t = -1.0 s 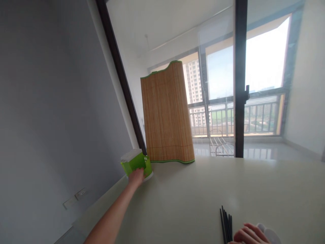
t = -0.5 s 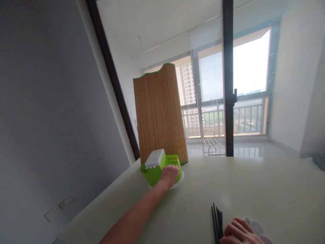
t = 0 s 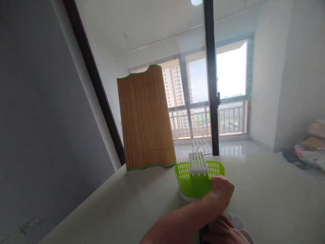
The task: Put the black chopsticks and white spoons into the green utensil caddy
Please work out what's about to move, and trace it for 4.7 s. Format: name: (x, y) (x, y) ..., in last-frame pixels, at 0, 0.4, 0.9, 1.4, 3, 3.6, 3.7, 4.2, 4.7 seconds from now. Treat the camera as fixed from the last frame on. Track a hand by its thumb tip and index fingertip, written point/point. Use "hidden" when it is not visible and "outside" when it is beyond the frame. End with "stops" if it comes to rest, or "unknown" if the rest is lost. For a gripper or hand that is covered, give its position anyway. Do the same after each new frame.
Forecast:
green utensil caddy: (200, 180) (207, 181) stops
pair of black chopsticks: (202, 230) (202, 233) (203, 238) (197, 232) (187, 213) (169, 172) (170, 158) (194, 163) (195, 163)
left hand: (226, 186)/(227, 190) (218, 204)/(217, 203) outside (194, 238)/(193, 243) (186, 207)/(189, 208) (170, 169)/(171, 170) (171, 156)/(172, 157) (195, 157)/(195, 158) (189, 161)/(190, 156)
right hand: (207, 243)/(204, 238) outside/(203, 242) outside outside/(211, 243) unknown

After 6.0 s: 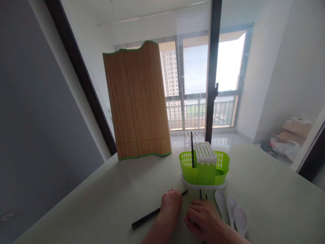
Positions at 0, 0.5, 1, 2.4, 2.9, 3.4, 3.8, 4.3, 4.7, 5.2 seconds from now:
pair of black chopsticks: (159, 210) (183, 188) (188, 197) (192, 152) stops
pair of black chopsticks: (204, 197) (204, 197) (204, 197) (204, 197) (204, 197) (191, 194) (179, 191) (189, 195) (183, 184) (183, 146)
left hand: (172, 196)/(177, 197) (182, 182)/(183, 182) (188, 189)/(191, 190) (191, 146)/(189, 144) (194, 191)/(194, 191) unknown
right hand: (187, 217)/(192, 224) (187, 216)/(181, 200) (186, 217)/(189, 218) (187, 223)/(182, 221) (186, 230)/(185, 232) (188, 229)/(188, 232) (187, 210)/(189, 208) (186, 211)/(185, 212) (189, 213)/(184, 206) (191, 218)/(186, 217)

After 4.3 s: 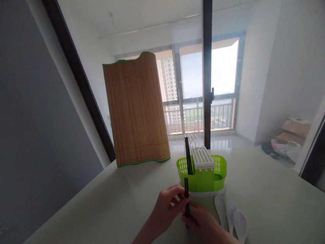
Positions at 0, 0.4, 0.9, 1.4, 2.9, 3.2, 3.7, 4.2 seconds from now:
pair of black chopsticks: (187, 202) (180, 190) (180, 151) (187, 158) stops
white spoon: (220, 209) (220, 209) (220, 209) (220, 209) (220, 215) (207, 213) (194, 200) (187, 194)
left hand: (187, 200)/(189, 200) (180, 183)/(182, 181) (178, 143)/(179, 142) (186, 151)/(187, 152) (226, 215)/(223, 204) (212, 213)/(205, 206) (191, 191)/(187, 197) (184, 188)/(182, 188)
right hand: (184, 219)/(184, 220) (188, 221)/(183, 214) (190, 227)/(185, 226) (190, 227)/(185, 226) (178, 225)/(173, 222) (177, 243)/outside (190, 220)/(186, 223) (189, 203)/(187, 199)

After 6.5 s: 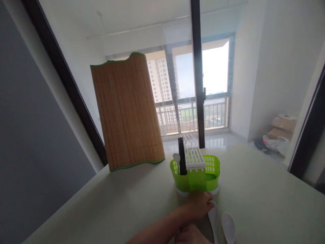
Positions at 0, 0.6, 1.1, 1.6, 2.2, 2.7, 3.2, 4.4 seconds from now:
white spoon: (213, 216) (177, 197) (175, 200) (173, 160) hidden hidden hidden hidden
white spoon: (229, 228) (229, 228) (229, 228) (229, 228) (229, 228) (227, 228) (207, 220) (175, 161)
left hand: (214, 206)/(212, 207) (175, 189)/(175, 189) (170, 191)/(171, 187) (172, 152)/(171, 151) (192, 189)/(193, 185) (230, 232)/(224, 219) (199, 214)/(198, 220) (172, 155)/(171, 155)
right hand: outside (179, 212)/(181, 201) (179, 216)/(178, 212) (180, 223)/(175, 219) (174, 241)/(174, 242) unknown

